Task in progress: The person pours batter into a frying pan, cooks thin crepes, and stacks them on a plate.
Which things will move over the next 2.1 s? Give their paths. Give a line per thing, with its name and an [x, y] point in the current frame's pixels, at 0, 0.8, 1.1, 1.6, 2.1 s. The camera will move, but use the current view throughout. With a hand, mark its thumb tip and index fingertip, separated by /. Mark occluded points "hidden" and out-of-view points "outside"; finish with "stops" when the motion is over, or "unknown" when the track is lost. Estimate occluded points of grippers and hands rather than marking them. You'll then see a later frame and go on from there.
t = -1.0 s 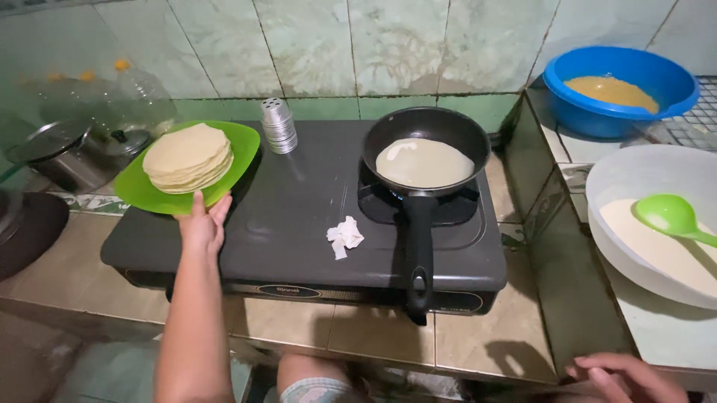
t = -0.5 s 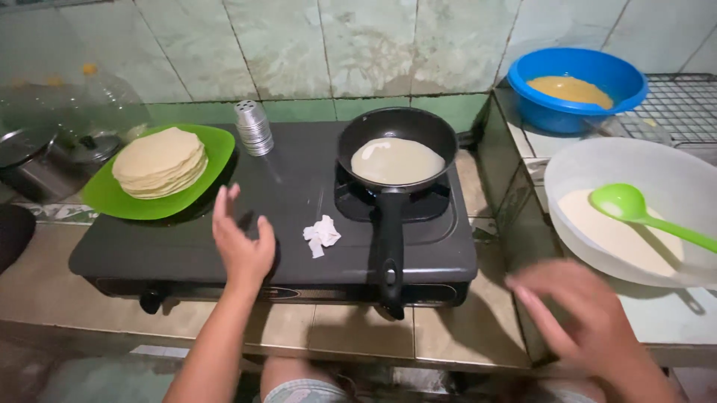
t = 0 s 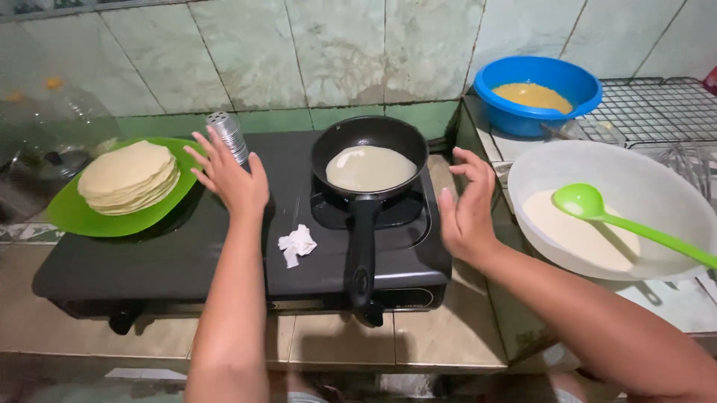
left hand: [256, 155]/[213, 123] [253, 156]/[250, 136] [271, 156]/[279, 150] [280, 160]/[277, 162] [281, 160]/[277, 158]
right hand: [445, 192]/[456, 167] [459, 175]/[473, 157] [459, 173]/[475, 159] [446, 184]/[464, 161] [445, 189]/[446, 188]

